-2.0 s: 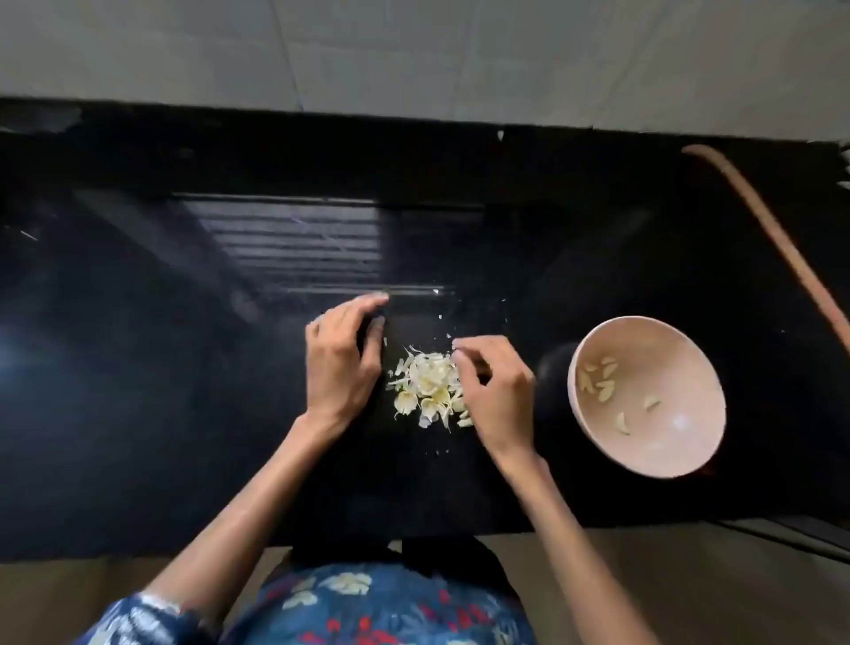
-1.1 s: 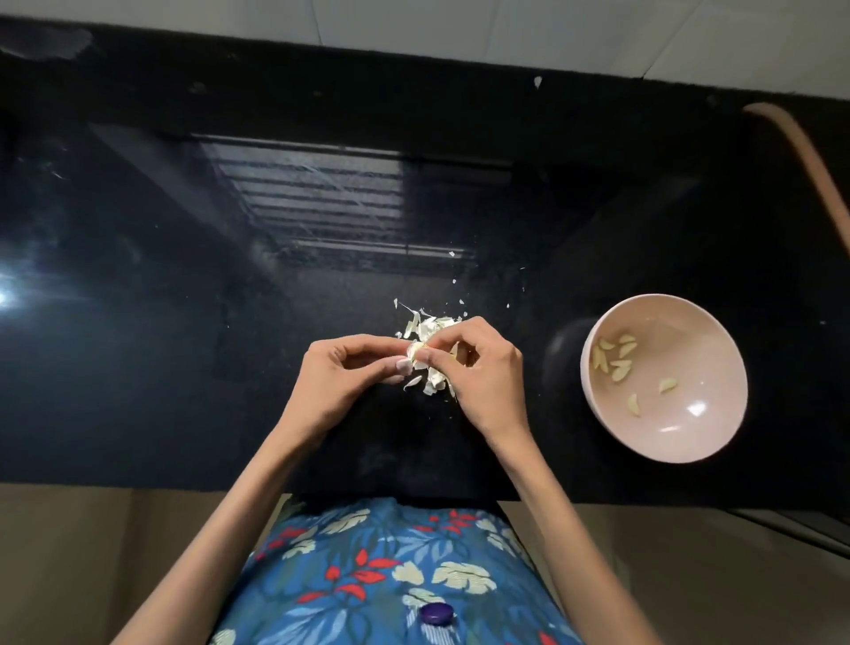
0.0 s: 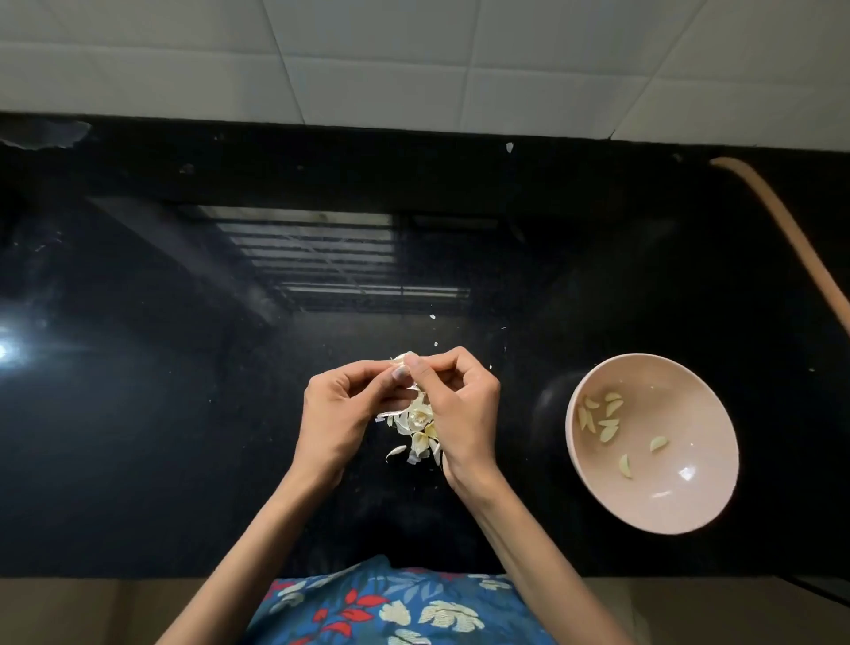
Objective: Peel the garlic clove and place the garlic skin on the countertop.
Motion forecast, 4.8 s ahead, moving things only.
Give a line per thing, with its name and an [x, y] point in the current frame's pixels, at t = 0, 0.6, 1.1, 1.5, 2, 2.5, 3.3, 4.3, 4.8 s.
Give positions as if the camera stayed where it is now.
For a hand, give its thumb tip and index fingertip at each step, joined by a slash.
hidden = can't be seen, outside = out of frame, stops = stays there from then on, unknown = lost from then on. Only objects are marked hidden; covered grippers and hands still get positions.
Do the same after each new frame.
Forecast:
garlic clove: [405, 363] [450, 332] [462, 350] [457, 353] [447, 372] [451, 382] [430, 401] [434, 382] [450, 477]
white scrap of garlic skin: hidden [399, 310] [405, 289] stops
left hand: [401, 370]/[409, 368] [401, 310]/[391, 306] [403, 258]/[404, 235] [407, 283]/[417, 273] [449, 379]/[442, 365] [411, 376]/[432, 377] [431, 399]/[433, 402] [427, 381]/[436, 378] [365, 393]/[385, 387]
right hand: [410, 358]/[416, 375] [452, 334]/[451, 338] [465, 357]/[465, 347] [461, 361]/[464, 346] [448, 374]/[451, 364] [450, 383]/[453, 370] [433, 406]/[437, 396] [437, 385]/[441, 379] [437, 493]/[446, 469]

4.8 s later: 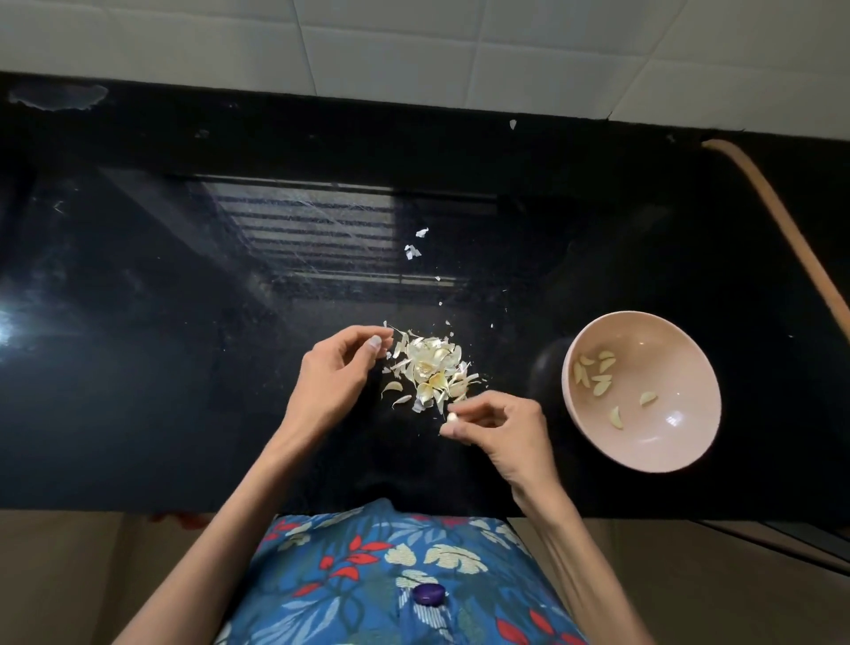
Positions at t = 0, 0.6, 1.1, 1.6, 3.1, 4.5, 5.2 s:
garlic clove: [453, 418] hidden hidden [444, 380] [437, 390] [451, 322] [439, 322]
left hand: [374, 339]/[394, 333] [376, 331]/[393, 324] [373, 327]/[392, 318] [440, 380]/[449, 386] [404, 368]/[414, 381] [446, 322]/[446, 333] [428, 327]/[437, 342]
right hand: [441, 433]/[449, 411] [436, 427]/[431, 429] [448, 432]/[433, 432] [449, 390]/[452, 369] [451, 383]/[445, 374] [457, 323]/[469, 307] [444, 320]/[452, 302]

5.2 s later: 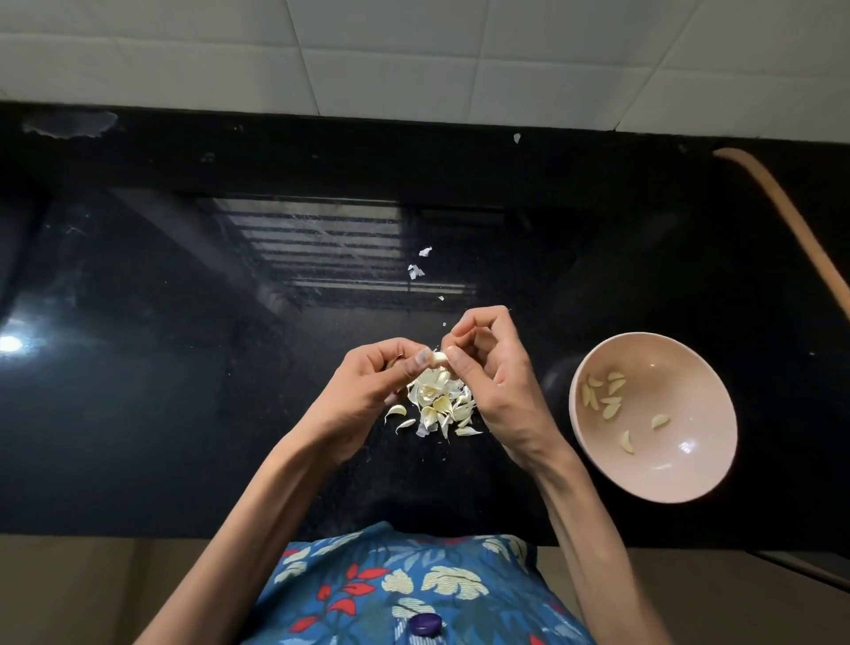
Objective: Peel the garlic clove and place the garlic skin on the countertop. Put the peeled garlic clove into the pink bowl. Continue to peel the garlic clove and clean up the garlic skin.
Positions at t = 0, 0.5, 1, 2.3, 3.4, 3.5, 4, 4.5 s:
garlic clove: [440, 356] [434, 342] [432, 348] [501, 345] [603, 374] stops
garlic clove: hidden hidden hidden hidden [452, 354] [453, 353] [426, 351] [442, 361]
left hand: [429, 359]/[439, 371] [424, 338]/[429, 340] [429, 348]/[427, 354] [411, 350]/[415, 351] [439, 355]/[450, 347] [446, 369]/[450, 354] [423, 347]/[422, 344] [437, 360]/[436, 353]
right hand: [446, 350]/[454, 332] [439, 358]/[439, 349] [437, 352]/[438, 347] [502, 349]/[502, 335] [454, 356]/[457, 348] [455, 355]/[464, 335] [431, 352]/[432, 350] [448, 364]/[440, 369]

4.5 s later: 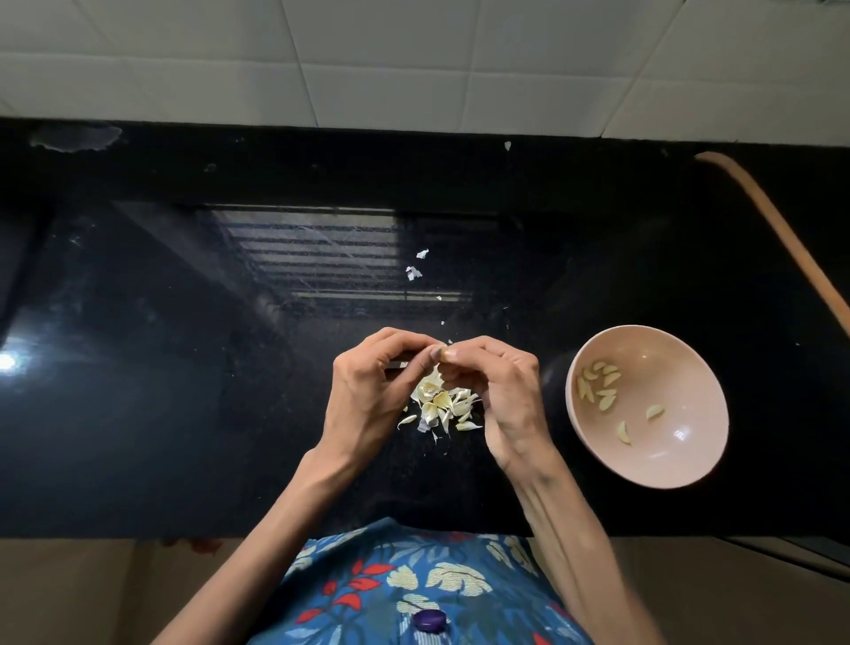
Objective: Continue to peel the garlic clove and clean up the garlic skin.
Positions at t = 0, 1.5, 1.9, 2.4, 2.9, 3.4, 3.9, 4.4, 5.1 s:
garlic clove: [442, 352] [406, 348] [416, 340] [427, 349] [439, 358] [442, 355] [445, 352] [448, 349] [441, 343]
thin strip of garlic skin: hidden [446, 301] [406, 315] stops
left hand: [437, 351]/[436, 345] [404, 347]/[409, 336] [412, 338]/[413, 330] [415, 340]/[418, 327] [415, 346]/[420, 343] [413, 346]/[396, 344] [410, 352]/[412, 346] [447, 357]/[448, 357] [436, 341]/[434, 342]
right hand: [448, 356]/[440, 360] [465, 301]/[453, 303] [418, 350]/[423, 350] [438, 333]/[423, 335] [439, 372]/[438, 355] [427, 458]/[420, 454] [425, 459]/[418, 453] [456, 355]/[447, 350] [445, 350]/[447, 345]

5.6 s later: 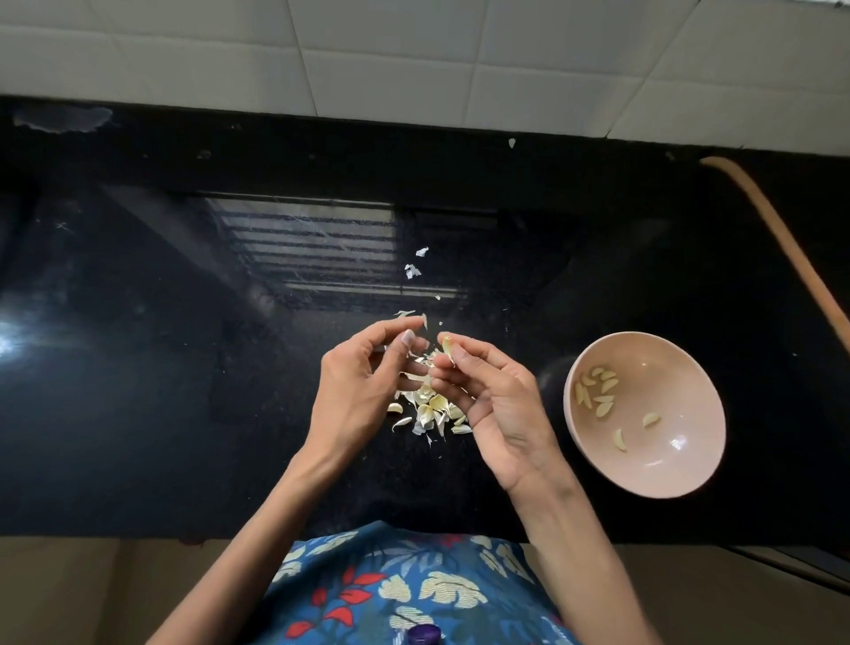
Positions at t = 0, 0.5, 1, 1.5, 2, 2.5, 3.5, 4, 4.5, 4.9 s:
left hand: [411, 338]/[423, 327] [430, 334]/[435, 324] [432, 347]/[432, 340] [427, 341]/[435, 343] [433, 351]/[434, 347] [439, 357]/[438, 358] [438, 356]/[437, 357] [427, 350]/[419, 353] [424, 346]/[417, 349] [396, 330]/[393, 335]
right hand: [449, 351]/[441, 339] [452, 355]/[444, 338] [450, 355]/[448, 356] [454, 345]/[450, 351] [461, 341]/[464, 347] [453, 340]/[451, 338] [453, 341]/[461, 325] [438, 359]/[444, 331] [436, 361]/[436, 343] [437, 375]/[439, 351]

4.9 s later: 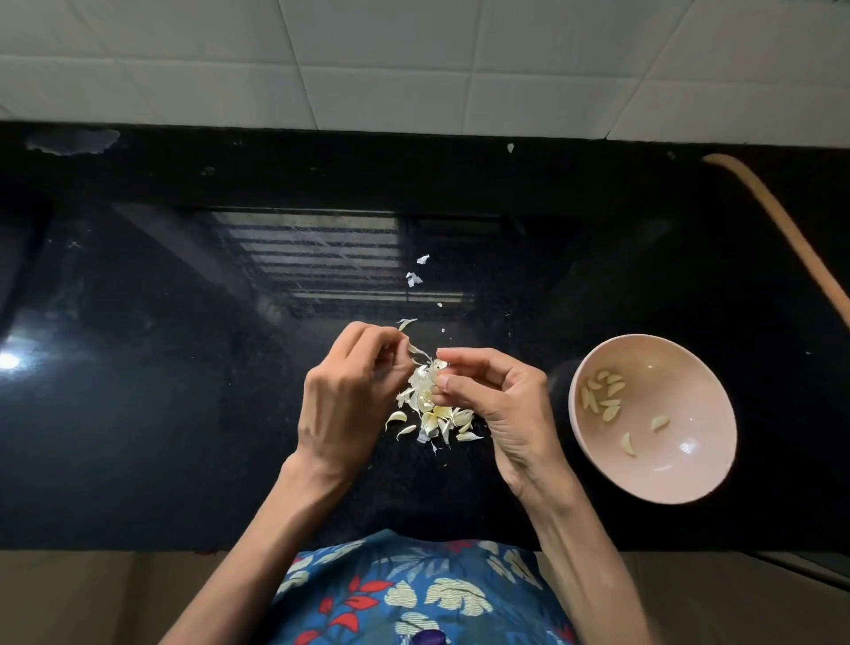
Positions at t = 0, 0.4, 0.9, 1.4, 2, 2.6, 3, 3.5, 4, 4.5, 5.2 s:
garlic clove: [438, 367] [449, 365] [441, 363] [436, 362] [440, 360] [445, 348] [435, 348] [434, 355] [449, 361] [454, 359] [448, 365]
left hand: [396, 339]/[393, 344] [397, 360]/[392, 356] [390, 362]/[419, 332] [432, 357]/[433, 355] [428, 353]/[436, 353] [433, 348]/[438, 348] [419, 343]/[420, 350] [419, 337]/[414, 342] [377, 327]/[391, 319] [422, 354]/[396, 369] [436, 362]/[445, 364]
right hand: [438, 383]/[440, 359] [449, 372]/[440, 334] [442, 373]/[448, 358] [442, 366]/[444, 362] [447, 365]/[444, 360] [458, 345]/[459, 343] [447, 349]/[452, 342] [446, 362]/[432, 346] [452, 375]/[447, 349] [451, 377]/[448, 347] [452, 380]/[455, 368]

